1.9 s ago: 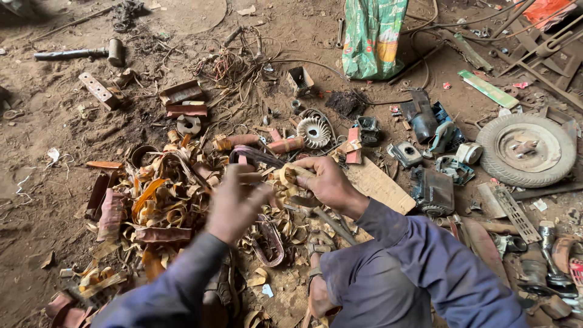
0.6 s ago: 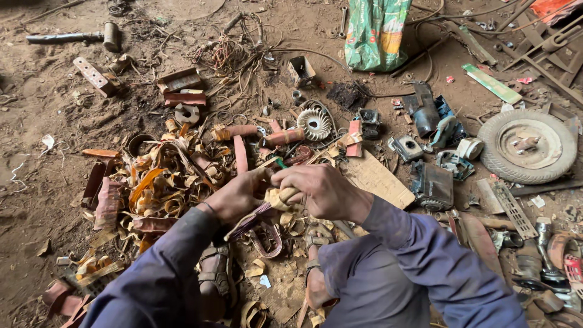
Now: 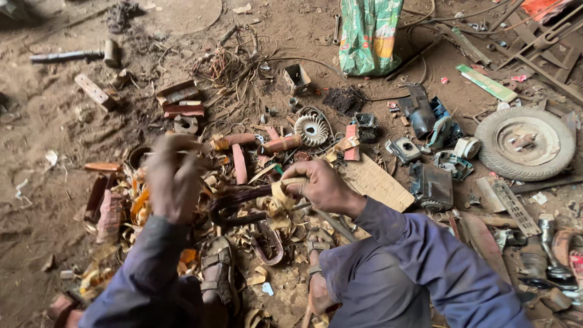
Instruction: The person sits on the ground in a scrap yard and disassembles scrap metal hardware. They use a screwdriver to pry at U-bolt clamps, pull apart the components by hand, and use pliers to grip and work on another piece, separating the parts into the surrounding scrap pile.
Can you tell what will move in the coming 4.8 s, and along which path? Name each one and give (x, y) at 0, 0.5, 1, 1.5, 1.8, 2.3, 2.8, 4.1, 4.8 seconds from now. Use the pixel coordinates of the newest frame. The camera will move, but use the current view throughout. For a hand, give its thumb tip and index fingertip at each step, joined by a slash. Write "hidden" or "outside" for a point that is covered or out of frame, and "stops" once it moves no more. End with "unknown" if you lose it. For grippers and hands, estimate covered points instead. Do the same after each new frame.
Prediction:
tape-wrapped dark copper wire coil: (251, 204) (268, 186) (256, 228) (248, 225) (268, 197) (262, 179) (265, 186) (268, 156) (313, 154)
left hand: (207, 154)/(213, 147) (271, 192)/(275, 173) (259, 215)/(285, 196) (270, 173)/(271, 161) (269, 181)/(252, 150) (281, 194)/(282, 179) (267, 197)/(270, 184) (268, 163)/(264, 146) (279, 172)/(278, 136)
right hand: (286, 186)/(281, 186) (285, 185)/(281, 185) (292, 199)/(284, 194) (287, 197)/(276, 197) (286, 186)/(288, 185) (293, 176)/(289, 174) (290, 181)/(285, 174) (281, 169)/(275, 135) (277, 180)/(277, 166)

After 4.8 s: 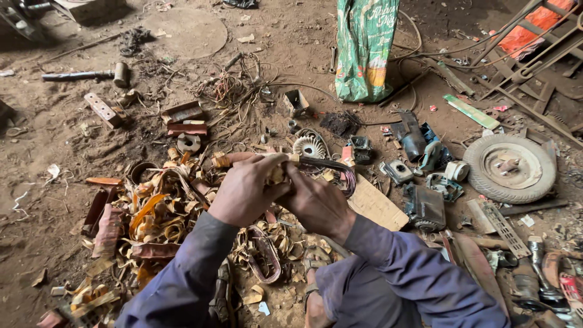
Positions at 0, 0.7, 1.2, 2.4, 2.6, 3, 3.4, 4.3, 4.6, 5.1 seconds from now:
tape-wrapped dark copper wire coil: (314, 170) (284, 167) (283, 167) (280, 170) (280, 171) (283, 175) (289, 181) (293, 172) (283, 177) (287, 173)
left hand: (282, 187)/(282, 153) (274, 174)/(268, 156) (269, 164)/(260, 159) (274, 166)/(260, 160) (282, 173)/(268, 163) (286, 186)/(281, 159) (283, 170)/(278, 165) (259, 173)/(251, 161) (266, 173)/(255, 162) (265, 178)/(257, 157)
right hand: (280, 195)/(280, 182) (300, 167)/(309, 133) (295, 176)/(290, 152) (291, 176)/(302, 159) (293, 180)/(302, 152) (294, 179)/(301, 146) (294, 180)/(285, 158) (299, 176)/(296, 166) (290, 182)/(296, 159) (293, 183)/(293, 155)

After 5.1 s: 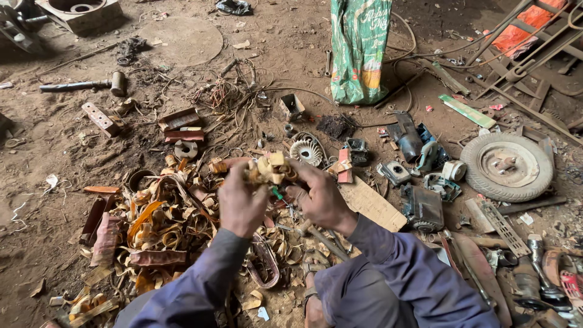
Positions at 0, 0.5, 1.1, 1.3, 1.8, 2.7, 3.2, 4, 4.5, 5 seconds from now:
tape-wrapped dark copper wire coil: (281, 178) (282, 185) (299, 166) (304, 171) (298, 218) (264, 259) stops
red-handled pliers: hidden hidden hidden hidden hidden hidden hidden outside (334, 311) (331, 259)
left hand: (259, 183)/(251, 163) (261, 177)/(265, 163) (247, 195)/(240, 183) (245, 194)/(237, 186) (253, 257)/(261, 254) (221, 290)/(225, 277) (195, 292)/(194, 290) (208, 280)/(212, 271) (230, 266)/(224, 267) (245, 261)/(238, 273)
right hand: (287, 187)/(285, 160) (282, 197)/(295, 174) (307, 169)/(301, 155) (312, 171)/(306, 164) (301, 210)/(298, 211) (297, 252)/(297, 251) outside outside (337, 323)/outside (341, 280)/(333, 264)

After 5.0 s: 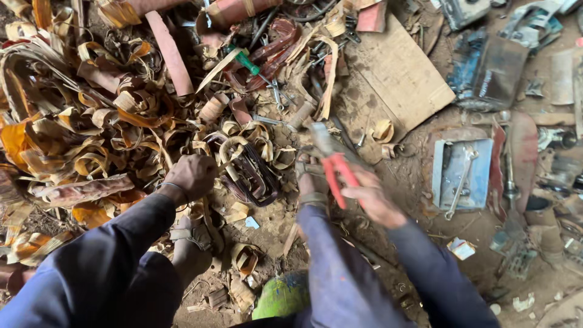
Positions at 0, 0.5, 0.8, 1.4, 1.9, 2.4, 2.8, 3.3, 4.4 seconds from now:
tape-wrapped dark copper wire coil: (248, 171) (248, 171) (248, 171) (248, 171) (248, 171) (238, 169) (236, 171) (238, 166) (240, 166)
red-handled pliers: (333, 164) (259, 180) (259, 181) (245, 177) (239, 175) (254, 180) (255, 177) stops
left hand: (219, 166)/(213, 179) (219, 157)/(215, 165) (214, 168)/(212, 168) (224, 194)/(228, 185) (216, 186)/(212, 194) (237, 161)/(228, 162) (224, 161)/(230, 161) (223, 167)/(232, 153) (229, 153)/(227, 154)
right hand: (345, 195)/(336, 169) (281, 196)/(270, 188) (282, 193)/(269, 195) (262, 180)/(250, 180) (252, 188)/(249, 184) (251, 195)/(253, 193) (250, 191)/(251, 191) (256, 191)/(249, 184) (257, 188)/(250, 185)

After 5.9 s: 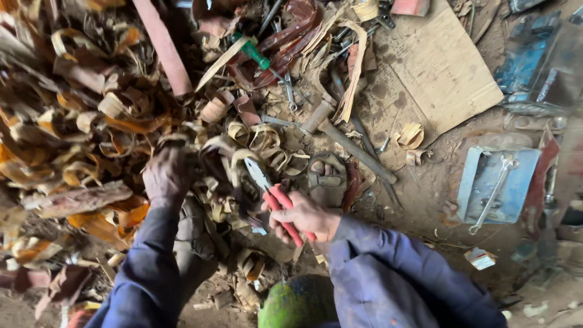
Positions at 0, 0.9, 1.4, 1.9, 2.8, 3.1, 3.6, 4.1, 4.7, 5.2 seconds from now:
tape-wrapped dark copper wire coil: (244, 184) (248, 177) (242, 173) (226, 212) (219, 317) outside (213, 301) (222, 310) (228, 280) (406, 115)
red-handled pliers: (275, 196) (352, 164) (355, 178) (348, 174) stops
left hand: (195, 155)/(185, 151) (242, 161)/(246, 157) (220, 188)/(233, 166) (207, 195)/(204, 192) outside/(195, 325) outside outside (212, 324)/(158, 296) (215, 310)/(169, 262) (411, 116)/(357, 69)
right hand: (272, 211)/(271, 206) (358, 178)/(361, 166) (362, 177)/(355, 150) (468, 293)/(444, 238) (240, 321)/(191, 291) (292, 311)/(249, 277) (279, 280)/(257, 263) (245, 311)/(180, 319) (259, 292)/(261, 291) (328, 136)/(296, 97)

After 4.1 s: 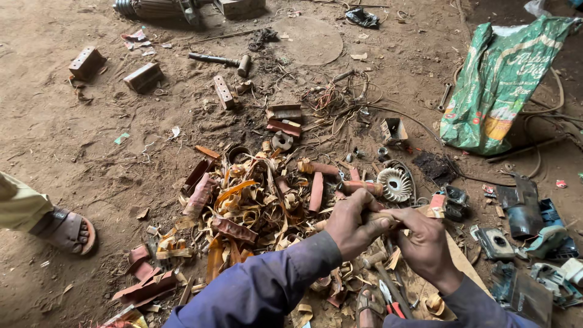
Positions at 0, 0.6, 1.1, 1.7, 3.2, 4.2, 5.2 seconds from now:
tape-wrapped dark copper wire coil: (383, 228) (384, 223) (436, 212) (409, 227) (369, 234) (379, 253) (360, 269)
left hand: (386, 222)/(374, 210) (391, 215)/(377, 206) (438, 208)/(420, 203) (196, 292)/(120, 291) (359, 255)/(354, 240) (366, 261)/(364, 247) (349, 247)/(341, 240)
right hand: (393, 226)/(384, 211) (393, 230)/(394, 229) (409, 217)/(402, 202) (412, 226)/(406, 216) (359, 236)/(354, 221) (375, 230)/(363, 230) (392, 281)/(381, 277)

